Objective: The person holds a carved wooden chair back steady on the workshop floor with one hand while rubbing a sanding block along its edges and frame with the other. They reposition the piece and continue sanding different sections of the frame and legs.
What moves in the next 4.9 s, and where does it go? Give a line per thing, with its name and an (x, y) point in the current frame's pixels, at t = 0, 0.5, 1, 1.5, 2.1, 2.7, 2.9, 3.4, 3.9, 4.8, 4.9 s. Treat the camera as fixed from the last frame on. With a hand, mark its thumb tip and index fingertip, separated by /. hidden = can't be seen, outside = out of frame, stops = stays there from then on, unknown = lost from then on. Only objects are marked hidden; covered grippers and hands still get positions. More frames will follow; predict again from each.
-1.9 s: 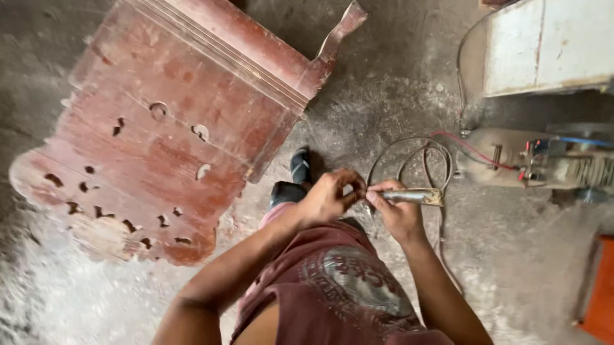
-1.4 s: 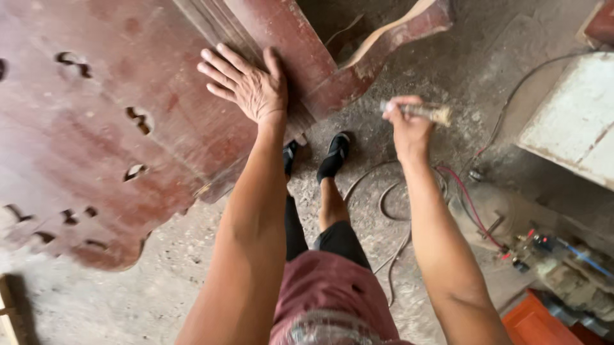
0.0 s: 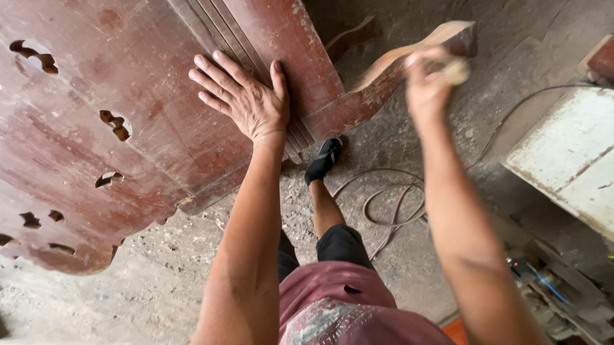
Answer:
metal scraper with a worn wooden handle: (443, 69) (449, 70) (446, 61) (427, 68) (452, 59) (423, 73) (442, 55) (470, 63) (465, 65) (410, 113) (455, 71)
left hand: (276, 57)/(207, 47) (274, 50)/(204, 40) (275, 49)/(205, 39) (276, 51)/(207, 42) (278, 51)/(209, 41) (277, 51)/(209, 43) (277, 48)/(208, 40) (277, 46)/(207, 37) (279, 49)/(210, 40) (275, 45)/(207, 35) (274, 46)/(209, 34)
right hand: (406, 62)/(404, 67) (401, 68)/(402, 73) (402, 55)/(404, 60) (388, 54)/(390, 58) (416, 46)/(411, 51) (411, 43)/(412, 51) (414, 41)/(413, 48) (448, 37)/(446, 42) (443, 41)/(436, 47) (388, 93)/(391, 92) (409, 76)/(411, 75)

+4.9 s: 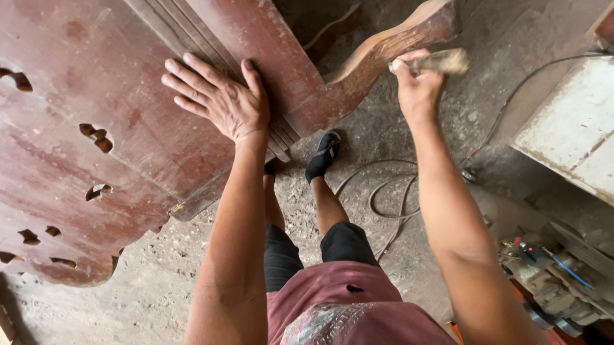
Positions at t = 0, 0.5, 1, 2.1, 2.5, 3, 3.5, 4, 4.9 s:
metal scraper with a worn wooden handle: (434, 62) (363, 117) (407, 77) (371, 121) (359, 128) (390, 85) (346, 118) (342, 118) (355, 111)
left hand: (243, 52)/(176, 46) (243, 50)/(174, 47) (247, 43)/(174, 36) (255, 41)/(179, 35) (254, 40)/(180, 36) (256, 43)/(182, 37) (258, 41)/(184, 36) stops
right hand: (388, 71)/(390, 70) (358, 78)/(358, 88) (361, 78)/(356, 89) (346, 100)/(344, 106) (351, 98)/(347, 108) (349, 84)/(349, 90) (336, 91)/(334, 99) (342, 83)/(339, 91) (337, 87)/(340, 92)

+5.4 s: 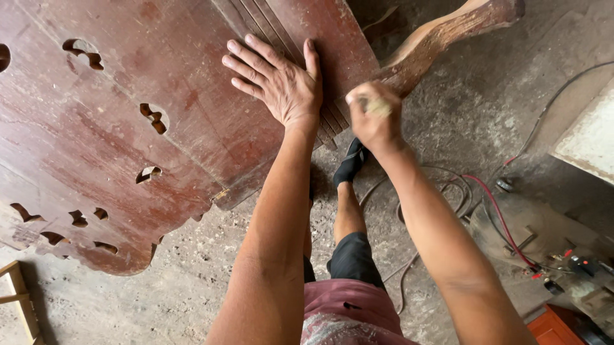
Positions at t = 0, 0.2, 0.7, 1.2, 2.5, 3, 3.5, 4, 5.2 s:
metal scraper with a worn wooden handle: (372, 105) (421, 71) (441, 67) (444, 68) (411, 91) (465, 34) (359, 147) (449, 96) (567, 53)
left hand: (309, 28)/(233, 20) (308, 30)/(234, 22) (309, 33)/(237, 26) (308, 30)/(234, 22) (310, 32)/(236, 24) (308, 34)/(238, 29) (305, 35)/(237, 27) (305, 34)/(237, 25) (302, 42)/(237, 35)
right hand: (374, 72)/(371, 88) (384, 68)/(384, 75) (401, 63)/(402, 69) (401, 67)/(400, 73) (405, 60)/(406, 70) (420, 44)/(419, 51) (371, 109)/(372, 107) (408, 78)/(407, 84) (522, 18)/(526, 24)

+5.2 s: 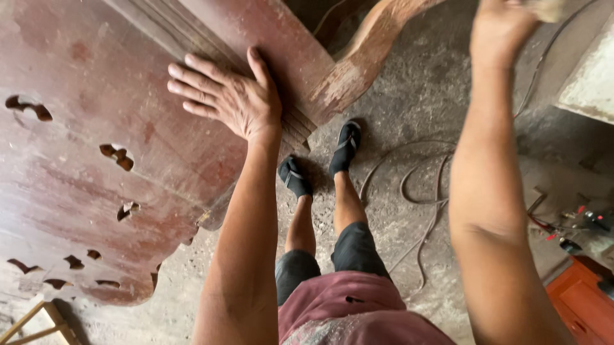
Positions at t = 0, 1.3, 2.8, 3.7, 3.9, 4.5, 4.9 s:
metal scraper with a worn wooden handle: (539, 7) outside outside (380, 145) (386, 105) (387, 95) (338, 131)
right hand: outside outside outside (363, 114)/(366, 116) (349, 99)/(353, 102) (341, 92)/(338, 97) (335, 96)/(336, 103)

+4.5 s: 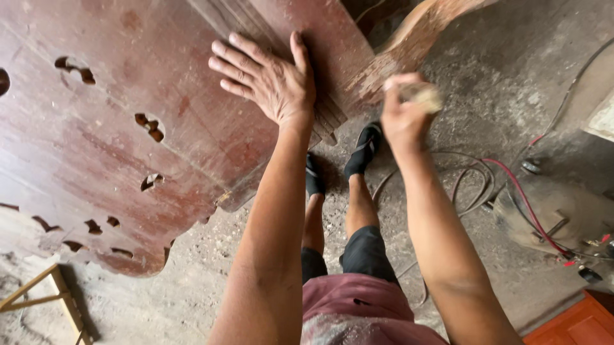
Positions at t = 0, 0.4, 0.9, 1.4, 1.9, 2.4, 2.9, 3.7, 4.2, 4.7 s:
metal scraper with a worn wooden handle: (418, 95) (364, 127) (406, 111) (436, 76) (450, 30) (426, 48) outside (426, 37) (445, 42) outside
left hand: (295, 26)/(221, 26) (296, 26)/(222, 27) (296, 30)/(224, 32) (295, 26)/(223, 26) (296, 30)/(225, 33) (294, 32)/(223, 35) (293, 37)/(225, 40) (293, 36)/(225, 40) (294, 33)/(224, 36) (275, 40)/(215, 47)
right hand: (372, 87)/(368, 93) (365, 91)/(365, 99) (378, 92)/(378, 97) (385, 78)/(381, 89) (429, 13)/(445, 13) (402, 36)/(398, 50) outside outside/(453, 0) (440, 18)/(444, 20) outside

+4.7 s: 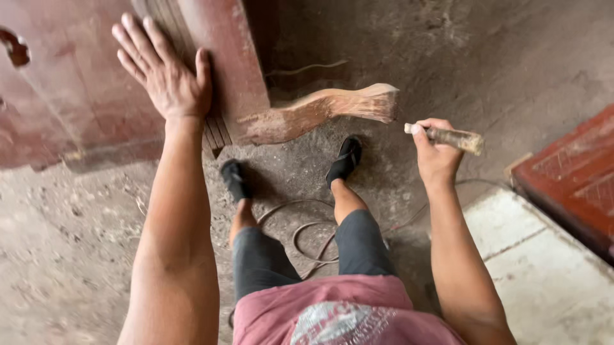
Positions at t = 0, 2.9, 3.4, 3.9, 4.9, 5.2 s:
metal scraper with a worn wooden handle: (445, 137) (404, 110) (411, 82) (435, 72) (308, 135) (370, 141)
right hand: (415, 125)/(421, 124) (387, 116)/(393, 113) (396, 93)/(406, 87) (432, 78)/(432, 68) (332, 120)/(330, 113) (364, 114)/(362, 115)

